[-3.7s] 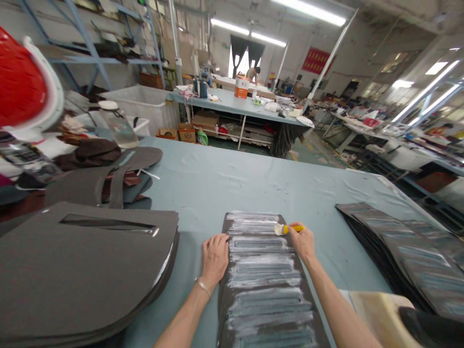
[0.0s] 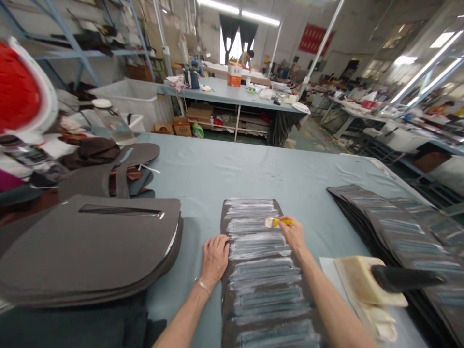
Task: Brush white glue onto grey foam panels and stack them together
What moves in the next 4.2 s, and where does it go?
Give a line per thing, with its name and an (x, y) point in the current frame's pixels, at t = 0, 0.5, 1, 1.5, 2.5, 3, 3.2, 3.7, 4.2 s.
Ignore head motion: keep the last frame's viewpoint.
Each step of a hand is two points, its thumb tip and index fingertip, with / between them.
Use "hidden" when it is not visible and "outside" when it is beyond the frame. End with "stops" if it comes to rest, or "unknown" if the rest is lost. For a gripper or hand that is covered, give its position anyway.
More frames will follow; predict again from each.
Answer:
yellow-handled glue brush: (278, 222) (238, 235) (295, 229) (266, 258) (295, 242) (297, 228) (312, 245) (276, 300) (333, 339)
left hand: (227, 246)/(231, 240) (228, 254)/(232, 247) (226, 253)/(230, 248) (230, 280)/(235, 271) (231, 259)/(232, 258) (230, 243)/(232, 237) (224, 243)/(228, 240) (237, 327)/(241, 313) (231, 341)/(235, 328)
right hand: (279, 222)/(277, 222) (246, 234)/(242, 233) (298, 229)/(296, 228) (271, 257)/(269, 256) (297, 242)/(293, 241) (297, 228)/(294, 227) (318, 246)/(315, 243) (286, 302)/(281, 295) (334, 346)/(327, 331)

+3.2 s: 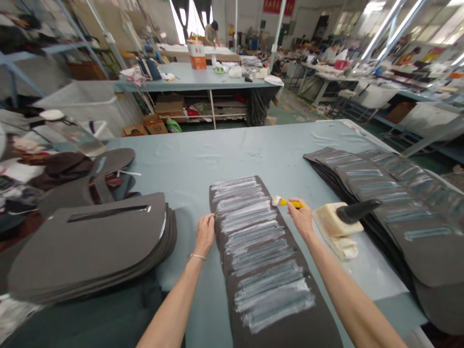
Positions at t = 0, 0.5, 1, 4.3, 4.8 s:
yellow-handled glue brush: (287, 202) (260, 248) (303, 261) hidden hidden
left hand: (213, 219)/(217, 216) (233, 273)/(236, 264) (229, 282)/(232, 274) unknown
right hand: (290, 202)/(290, 201) (266, 247)/(264, 244) (302, 264)/(299, 258) unknown

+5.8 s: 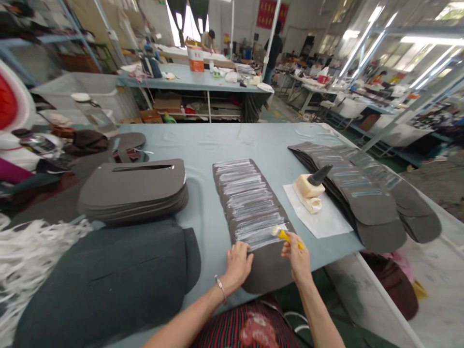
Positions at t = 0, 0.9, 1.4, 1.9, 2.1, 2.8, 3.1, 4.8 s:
yellow-handled glue brush: (287, 238) (252, 221) (287, 213) (272, 227) (259, 243) (298, 223) (303, 216) (290, 199)
left hand: (251, 257)/(253, 252) (239, 241)/(242, 234) (239, 241)/(243, 234) (236, 249)/(239, 245) (242, 262)/(244, 253) (240, 261)/(244, 253) (237, 253)/(240, 250) unknown
right hand: (291, 237)/(286, 234) (251, 220)/(249, 222) (285, 212)/(283, 214) (273, 228)/(270, 228) (263, 241)/(259, 242) (300, 221)/(298, 224) (300, 216)/(298, 213) (286, 214)/(283, 207)

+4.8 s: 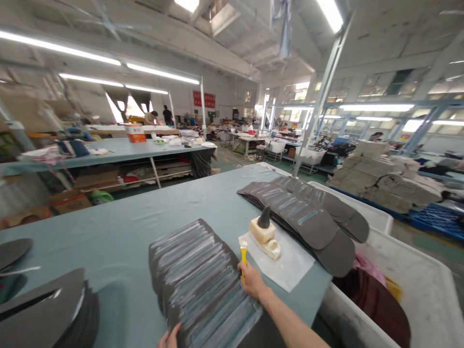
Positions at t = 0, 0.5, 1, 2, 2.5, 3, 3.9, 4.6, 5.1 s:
yellow-handled glue brush: (244, 257) (297, 263) (358, 226) (302, 169) (299, 161) (272, 180) (209, 223) (240, 186) (335, 182)
large batch of grey foam panels: (214, 314) (272, 330) (350, 285) (301, 192) (293, 188) stops
small batch of grey foam panels: (185, 246) (185, 246) (185, 246) (185, 246) (185, 246) (185, 246) (184, 261) (211, 215) (322, 198)
right hand: (245, 279)/(239, 271) (298, 292)/(289, 282) (358, 245)/(350, 240) (302, 175)/(301, 175) (296, 168)/(295, 168) unknown

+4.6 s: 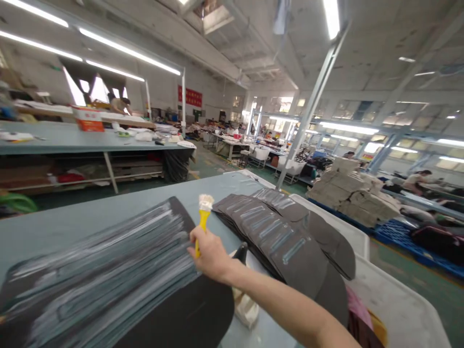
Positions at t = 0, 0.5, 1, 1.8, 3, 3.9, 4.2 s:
yellow-handled glue brush: (203, 220) (332, 211) (333, 205) hidden (303, 191) (330, 213) hidden
small batch of grey foam panels: (123, 300) (312, 241) (324, 227) (316, 222) (308, 219) (314, 217) (314, 217)
right hand: (192, 252)/(192, 242) (327, 225)/(328, 221) (328, 214)/(329, 211) unknown

